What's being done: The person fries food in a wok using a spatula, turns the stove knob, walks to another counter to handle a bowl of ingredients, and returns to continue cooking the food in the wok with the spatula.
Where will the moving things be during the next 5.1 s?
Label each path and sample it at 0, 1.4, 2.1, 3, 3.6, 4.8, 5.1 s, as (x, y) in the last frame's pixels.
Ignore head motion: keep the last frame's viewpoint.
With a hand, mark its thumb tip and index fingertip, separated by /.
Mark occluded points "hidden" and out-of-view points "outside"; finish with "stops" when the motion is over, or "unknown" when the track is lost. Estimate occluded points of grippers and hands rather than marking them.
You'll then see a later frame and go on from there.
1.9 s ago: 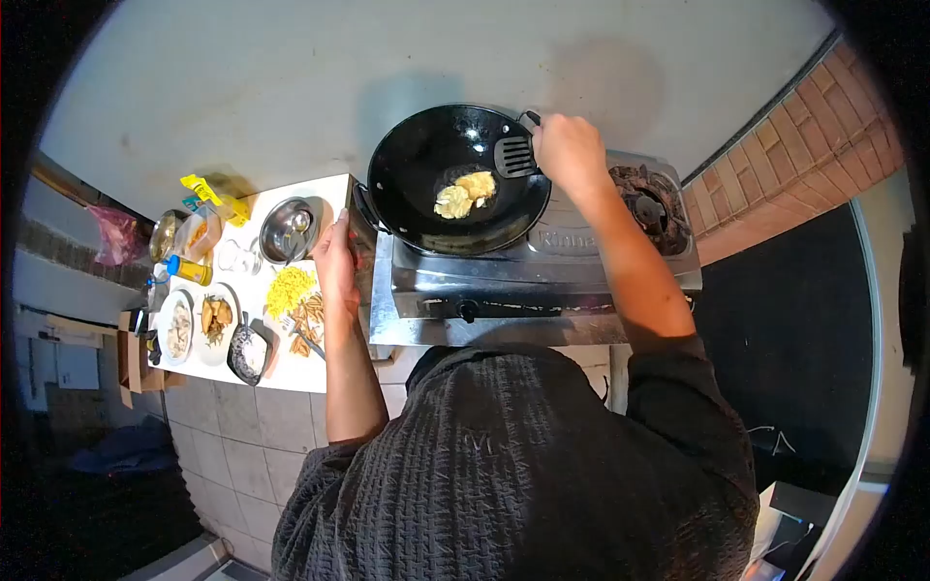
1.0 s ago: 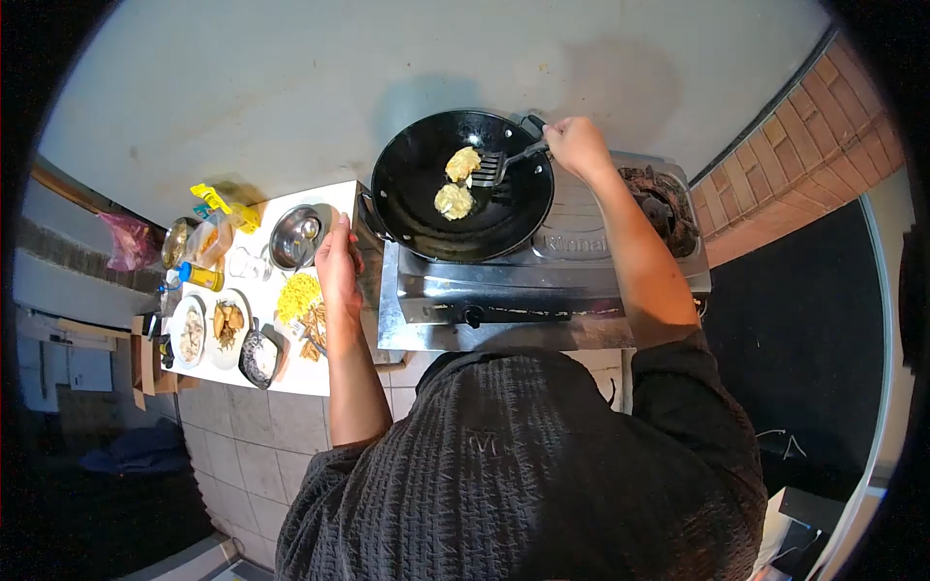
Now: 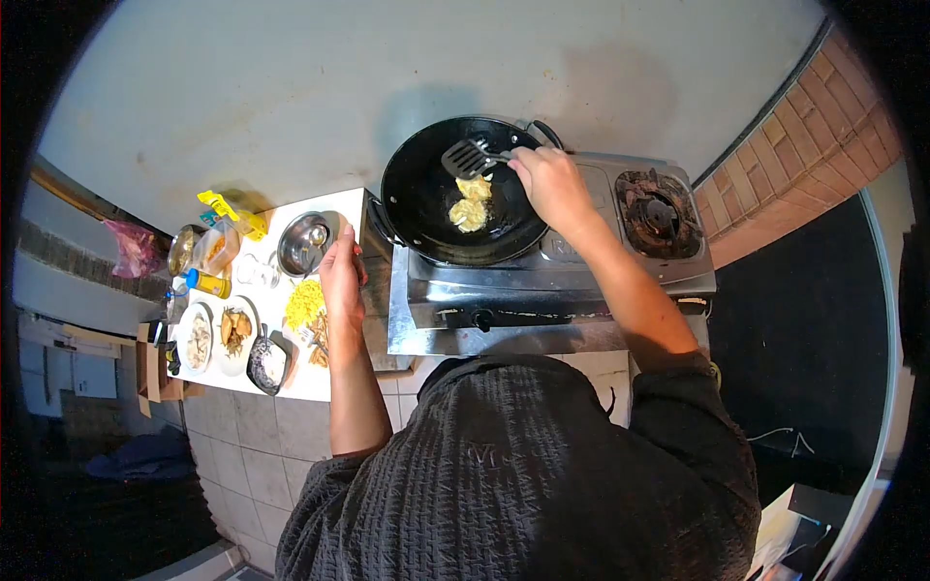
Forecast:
slotted spatula: (490, 157) (521, 205) (516, 305) (549, 285) (570, 271) hidden hidden
left hand: (347, 229)/(354, 252) (348, 301)/(350, 322) (363, 381)/(370, 398) (419, 363)/(426, 380) (440, 346)/(448, 360) (479, 311)/(479, 324) (478, 312)/(481, 324)
right hand: (514, 162)/(522, 159) (562, 257)/(564, 240) (545, 321)/(551, 289) (571, 311)/(552, 308) (591, 265)/(571, 260) (563, 275)/(550, 271) (561, 272)/(548, 269)

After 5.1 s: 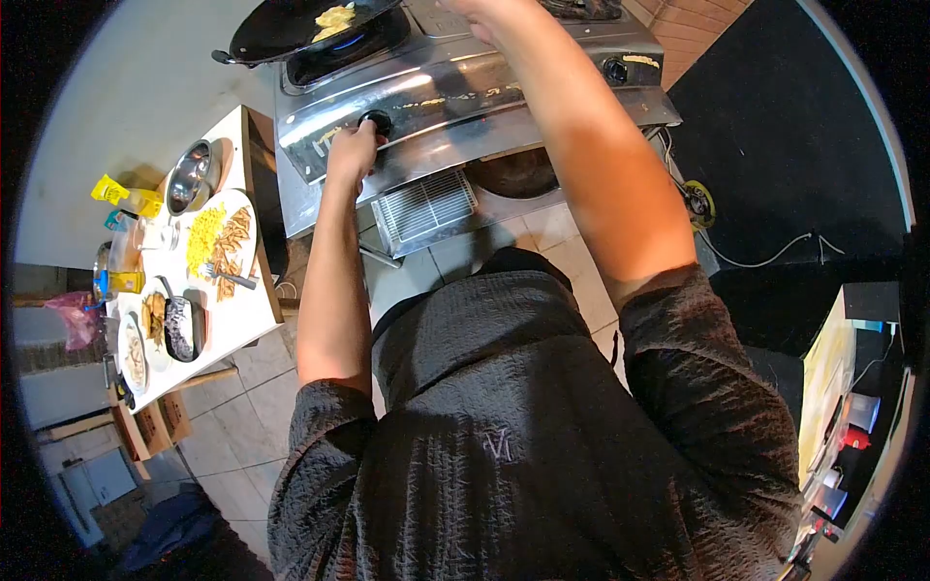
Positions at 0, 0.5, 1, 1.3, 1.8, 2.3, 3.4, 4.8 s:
left hand: (369, 120)/(381, 141) (370, 120)/(382, 142) (368, 121)/(380, 143) (275, 134)/(300, 156) (179, 133)/(200, 146) (179, 82)/(194, 93) (206, 64)/(219, 89) (208, 63)/(216, 84)

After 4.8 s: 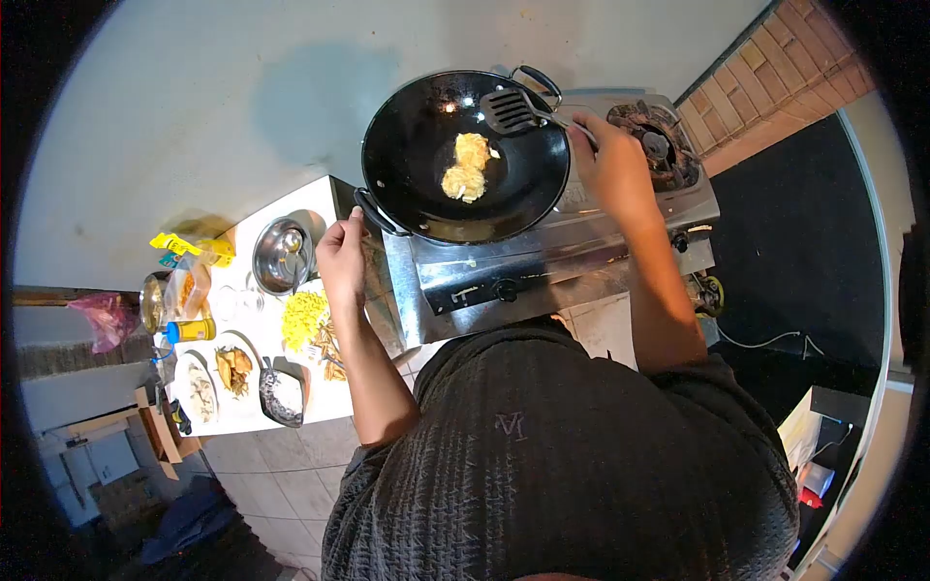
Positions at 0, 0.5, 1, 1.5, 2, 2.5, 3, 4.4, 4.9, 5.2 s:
slotted spatula: (538, 115) (517, 133) (510, 131) (514, 131) (540, 112) (530, 134) (527, 135) (495, 134) (460, 135) (479, 122)
golden fried egg piece: (472, 150) (472, 150) (472, 155) (474, 153) (476, 149) (476, 149) (476, 150) (435, 150) (427, 166) (448, 162)
right hand: (573, 128)/(579, 122) (562, 149)/(562, 136) (561, 149)/(558, 136) (562, 149)/(560, 136) (561, 116)/(569, 114) (553, 110)/(560, 112) (551, 101)/(558, 102) (534, 93)/(545, 106) (468, 116)/(488, 126) (500, 100)/(516, 109)

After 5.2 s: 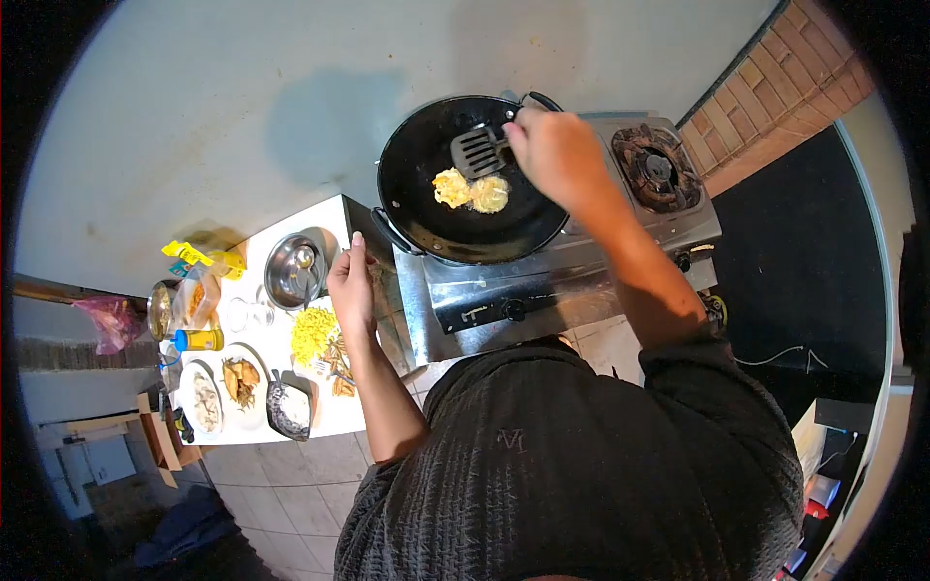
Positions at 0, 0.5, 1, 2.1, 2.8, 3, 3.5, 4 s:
slotted spatula: (493, 147) (539, 152) (533, 170) (534, 184) (556, 185) (546, 196) (547, 170) (541, 164)
pale round fried egg piece: (488, 195) (488, 195) (488, 202) (507, 197) stops
right hand: (513, 126)/(527, 135) (554, 115)/(564, 114) (566, 134)/(582, 143) (591, 206)/(587, 189) (609, 222)/(606, 203) (600, 224)/(596, 206) (595, 202)/(593, 186) (586, 194)/(585, 179)

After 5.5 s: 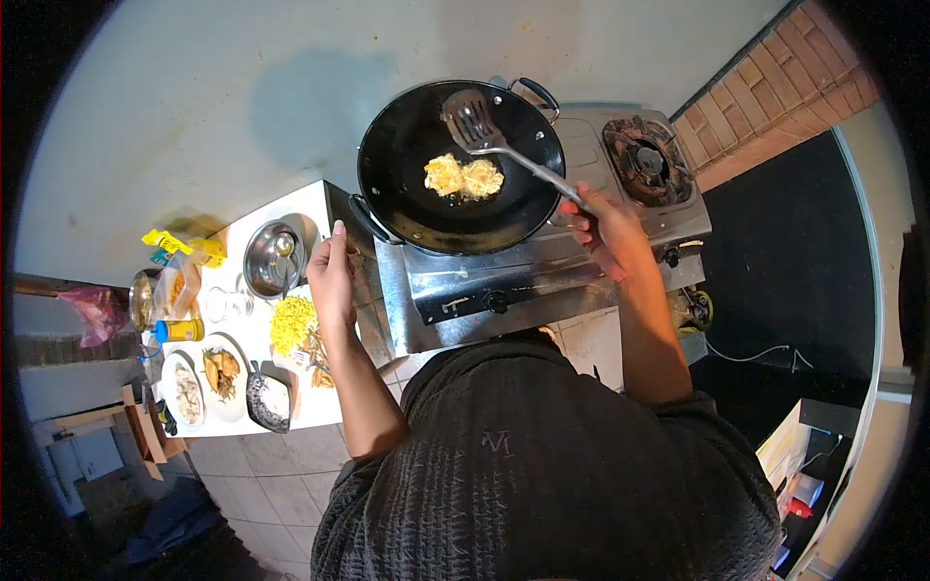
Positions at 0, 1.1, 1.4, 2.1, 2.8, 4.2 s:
slotted spatula: (511, 154) (538, 161) (544, 158) (514, 146) (552, 163) (479, 155)
golden fried egg piece: (443, 174) (443, 174) (443, 174) (443, 174) (443, 174) (444, 204)
left hand: (338, 224)/(353, 251) (351, 217)/(363, 242) (351, 218)/(363, 243) (341, 238)/(354, 262) (391, 292)/(409, 317) (329, 237)/(345, 258)
right hand: (586, 185)/(572, 193) (588, 192)/(584, 184) (589, 192)/(590, 180) (570, 184)/(567, 167) (614, 200)/(602, 176) (522, 137)/(526, 139)

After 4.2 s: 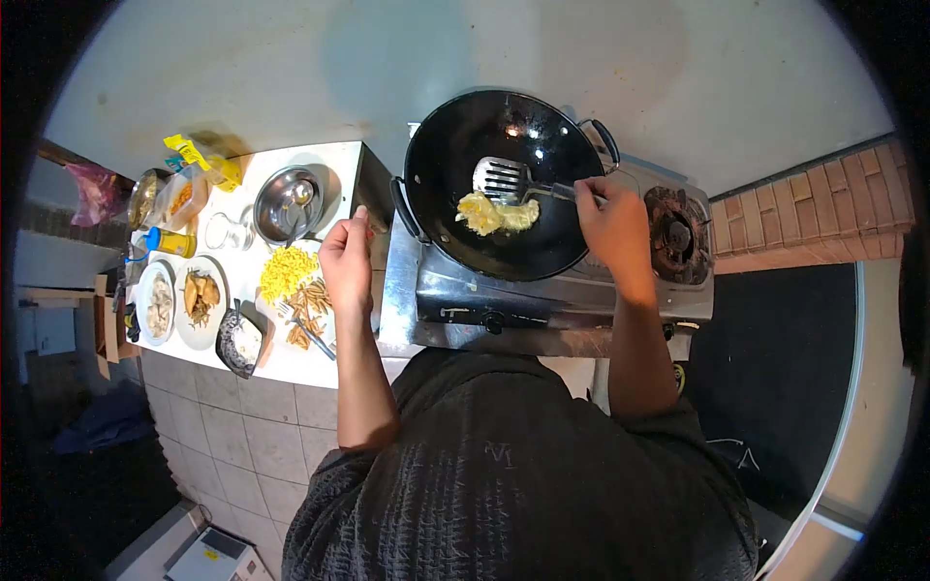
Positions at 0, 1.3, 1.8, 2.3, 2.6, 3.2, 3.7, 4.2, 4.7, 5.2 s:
slotted spatula: (535, 186) (579, 188) (596, 200) (586, 183) (594, 188) (592, 184) (603, 213) (560, 206) (551, 213) (561, 233)
golden fried egg piece: (478, 214) (501, 210) (501, 210) (501, 210) (501, 210) (501, 210) (501, 210) (491, 204) (483, 192) (496, 208)
pale round fried egg piece: (517, 215) (527, 194) stops
right hand: (584, 186)/(585, 188) (607, 225)/(614, 217) (616, 223)/(621, 220) (604, 214)/(609, 205) (609, 217)/(616, 209) (612, 211)/(613, 206) (629, 173)/(626, 173) (617, 185)/(616, 178) (602, 208)/(605, 220) (615, 225)/(614, 236)

